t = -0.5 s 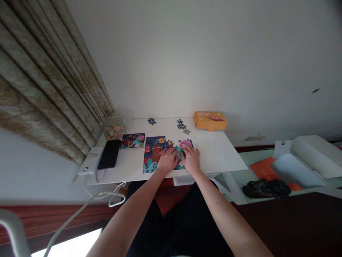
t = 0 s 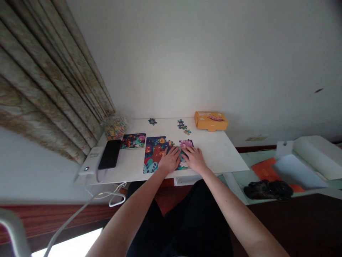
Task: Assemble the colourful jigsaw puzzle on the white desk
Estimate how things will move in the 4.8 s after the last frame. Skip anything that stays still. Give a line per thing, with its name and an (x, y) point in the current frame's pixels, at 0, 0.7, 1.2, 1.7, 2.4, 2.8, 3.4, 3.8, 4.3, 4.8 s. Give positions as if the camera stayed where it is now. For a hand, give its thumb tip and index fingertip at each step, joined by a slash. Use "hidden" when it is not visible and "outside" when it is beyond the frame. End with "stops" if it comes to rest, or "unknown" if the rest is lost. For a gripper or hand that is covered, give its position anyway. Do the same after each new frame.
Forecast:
teal and blue jigsaw piece: (180, 121) (180, 121) (180, 121) (180, 121) (180, 120) (182, 126) (187, 136) (190, 145) (193, 147) (185, 137)
left hand: (179, 158)/(183, 151) (180, 158)/(182, 150) (173, 142)/(174, 138) (181, 122)/(180, 119) (181, 125)/(181, 122) unknown
right hand: (183, 154)/(181, 149) (189, 149)/(186, 147) (195, 145)/(194, 143) (195, 145)/(195, 143) (193, 145)/(194, 143) (193, 145)/(194, 143) (196, 146)/(196, 138) (193, 148)/(190, 146) (195, 145)/(196, 145) (185, 137)/(187, 136)

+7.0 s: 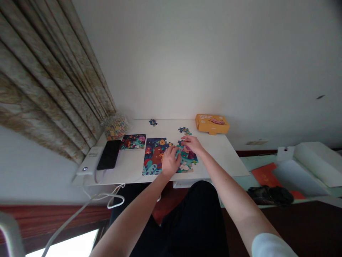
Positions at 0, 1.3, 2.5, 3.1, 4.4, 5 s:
left hand: (179, 154)/(181, 149) (178, 148)/(179, 145) (177, 160)/(178, 152) (160, 165)/(162, 155) stops
right hand: (180, 143)/(180, 140) (187, 150)/(188, 147) (187, 150)/(188, 147) (188, 149)/(189, 147) (181, 132)/(178, 127) (177, 135)/(177, 131)

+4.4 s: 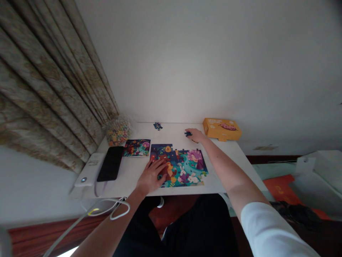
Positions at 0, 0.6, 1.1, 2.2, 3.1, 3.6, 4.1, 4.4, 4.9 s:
dark blue jigsaw edge piece: (188, 133) (185, 135) (181, 140) (176, 146) stops
blue patterned jigsaw edge piece: (196, 135) (196, 135) (196, 135) (196, 135) (196, 135) (196, 135) (199, 135) (186, 142) (184, 146)
left hand: (164, 174)/(167, 165) (164, 174)/(168, 165) (171, 163)/(172, 160) (173, 157)/(174, 151) (176, 149)/(173, 150) (187, 151)/(187, 147) (181, 162)/(180, 154) stops
right hand: (188, 138)/(185, 131) (184, 141)/(184, 136) (180, 142)/(183, 138) (177, 146)/(174, 145) (206, 148)/(205, 149) (195, 137)/(200, 134) (197, 135)/(200, 134) (187, 140)/(185, 136) (182, 144)/(181, 144)

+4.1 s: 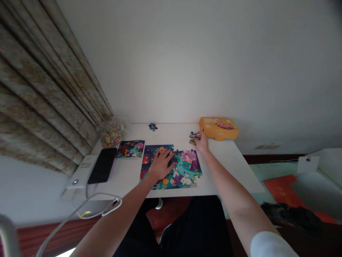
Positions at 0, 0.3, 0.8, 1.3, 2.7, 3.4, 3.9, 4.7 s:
blue patterned jigsaw edge piece: (193, 135) (180, 142) (179, 146) (184, 141) (178, 146) stops
navy patterned jigsaw edge piece: (153, 128) (153, 128) (153, 128) (153, 128) (153, 128) (153, 126) (167, 132) (186, 149)
left hand: (175, 163)/(174, 154) (175, 163)/(174, 155) (175, 163)/(176, 155) (175, 163)/(175, 155) (171, 158)/(174, 154) (157, 127)/(152, 124) (169, 136)/(167, 128) (184, 161)/(184, 150)
right hand: (192, 135)/(195, 133) (181, 140)/(180, 136) (177, 145)/(176, 144) (181, 141)/(184, 138) (176, 157)/(175, 151) (174, 157)/(175, 151) (177, 154)/(178, 149) (189, 149)/(190, 149)

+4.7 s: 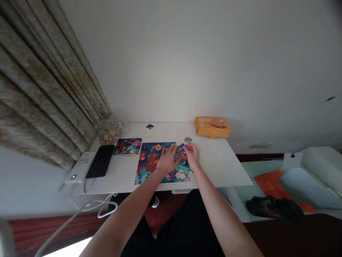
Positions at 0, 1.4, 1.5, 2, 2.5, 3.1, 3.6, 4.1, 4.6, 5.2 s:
dark blue jigsaw corner piece: (150, 126) (150, 126) (150, 126) (150, 126) (150, 126) (152, 127) (191, 145) (191, 147) (186, 140) (187, 143)
left hand: (179, 158)/(179, 147) (181, 158)/(181, 152) (181, 158)/(182, 152) (181, 157)/(182, 151) (151, 128)/(147, 123) (151, 130)/(150, 124) (185, 153)/(188, 148) (191, 162)/(189, 151) (189, 163)/(188, 154) (189, 163)/(188, 154)
right hand: (183, 146)/(185, 146) (181, 145)/(179, 142) (181, 145)/(179, 141) (192, 142)/(192, 143) (194, 145)/(193, 144) (193, 145)/(193, 145) (193, 147)/(193, 144) (192, 147)/(192, 145) (185, 136)/(187, 137) (185, 142)/(186, 142)

